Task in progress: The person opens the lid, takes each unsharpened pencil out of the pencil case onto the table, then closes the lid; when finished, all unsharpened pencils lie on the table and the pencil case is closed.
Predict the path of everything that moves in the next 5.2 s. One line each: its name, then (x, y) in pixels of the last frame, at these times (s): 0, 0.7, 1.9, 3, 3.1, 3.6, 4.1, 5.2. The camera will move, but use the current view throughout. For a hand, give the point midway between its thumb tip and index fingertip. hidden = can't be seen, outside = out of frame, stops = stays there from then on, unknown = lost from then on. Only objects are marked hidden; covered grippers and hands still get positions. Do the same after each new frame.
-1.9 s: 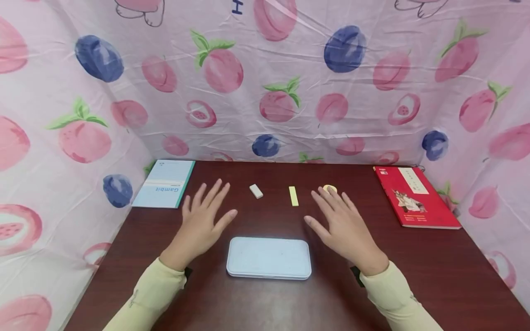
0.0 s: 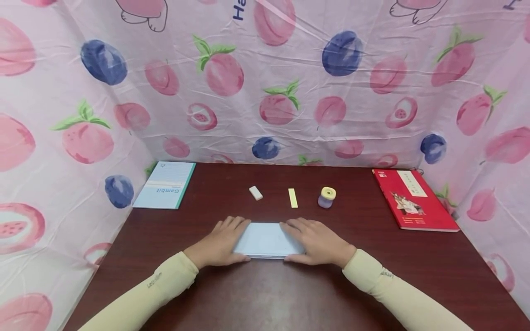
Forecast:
left hand: (256, 239) (257, 239) (248, 232) (243, 229) stops
right hand: (288, 242) (289, 241) (292, 233) (290, 203) (289, 203) (289, 205) (289, 202) (298, 235)

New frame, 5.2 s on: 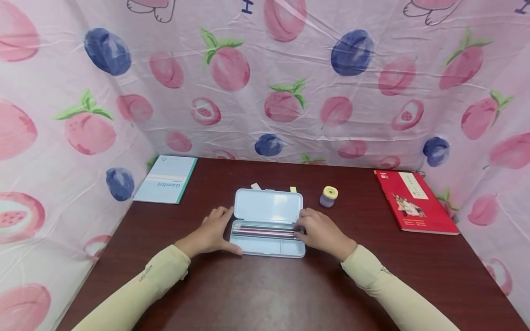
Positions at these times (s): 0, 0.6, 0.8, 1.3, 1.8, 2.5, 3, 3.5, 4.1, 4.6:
red pencil: (267, 233) (267, 233) (267, 233) (267, 233) (267, 232) (267, 230) (268, 230) (276, 230) (290, 231) (304, 231)
right hand: (300, 234) (299, 234) (299, 234) (299, 232) (300, 231) (300, 231) (300, 232) (308, 232) (326, 235) (340, 235)

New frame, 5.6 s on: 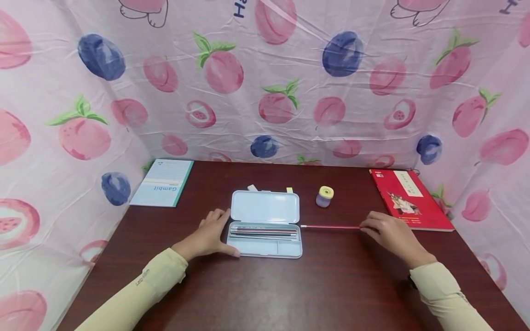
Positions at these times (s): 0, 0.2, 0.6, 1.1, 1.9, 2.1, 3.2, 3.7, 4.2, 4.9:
right hand: (365, 232) (367, 232) (364, 231) (362, 229) (353, 225) (340, 224) (299, 230) (298, 234) stops

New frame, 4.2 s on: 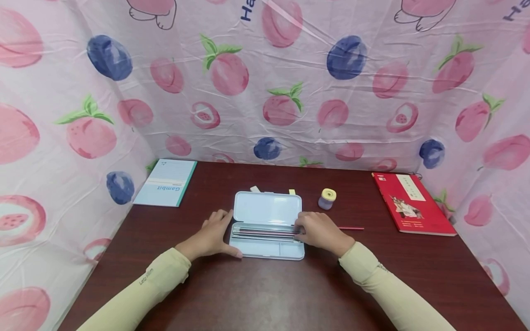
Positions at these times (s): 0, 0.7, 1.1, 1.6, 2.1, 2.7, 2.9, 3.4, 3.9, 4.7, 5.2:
red pencil with white stripe: (267, 233) (267, 232) (272, 231) (287, 231) (301, 233) (320, 231) (324, 232) (335, 235) (336, 239) stops
right hand: (300, 236) (299, 236) (305, 233) (323, 235) (338, 235) (355, 237) (360, 238) (370, 242) stops

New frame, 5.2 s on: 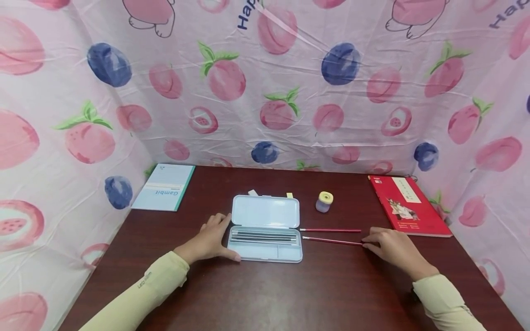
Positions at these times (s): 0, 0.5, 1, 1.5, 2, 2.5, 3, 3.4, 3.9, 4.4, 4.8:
dark green striped pencil: hidden hidden hidden (264, 240) (264, 240) (264, 240) (264, 240) (265, 241) (266, 240) (278, 240) (289, 242)
right hand: (368, 247) (346, 239) (315, 235) (299, 238) (298, 240) (298, 239) (298, 239) (297, 238) (299, 237) (315, 242) (325, 247)

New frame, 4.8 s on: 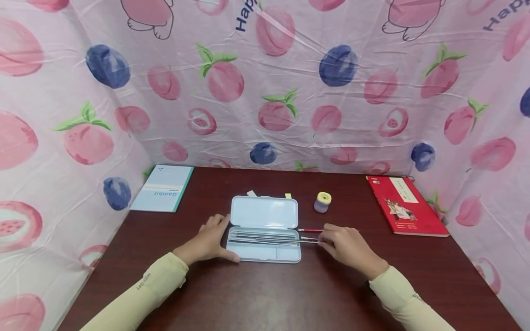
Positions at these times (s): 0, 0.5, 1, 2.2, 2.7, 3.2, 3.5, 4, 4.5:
dark green striped pencil: (287, 242) (304, 246) (320, 249) (334, 257) stops
right hand: (324, 247) (340, 252) (357, 257) (372, 262) (370, 262) (370, 261) (361, 253) (323, 241) (298, 237)

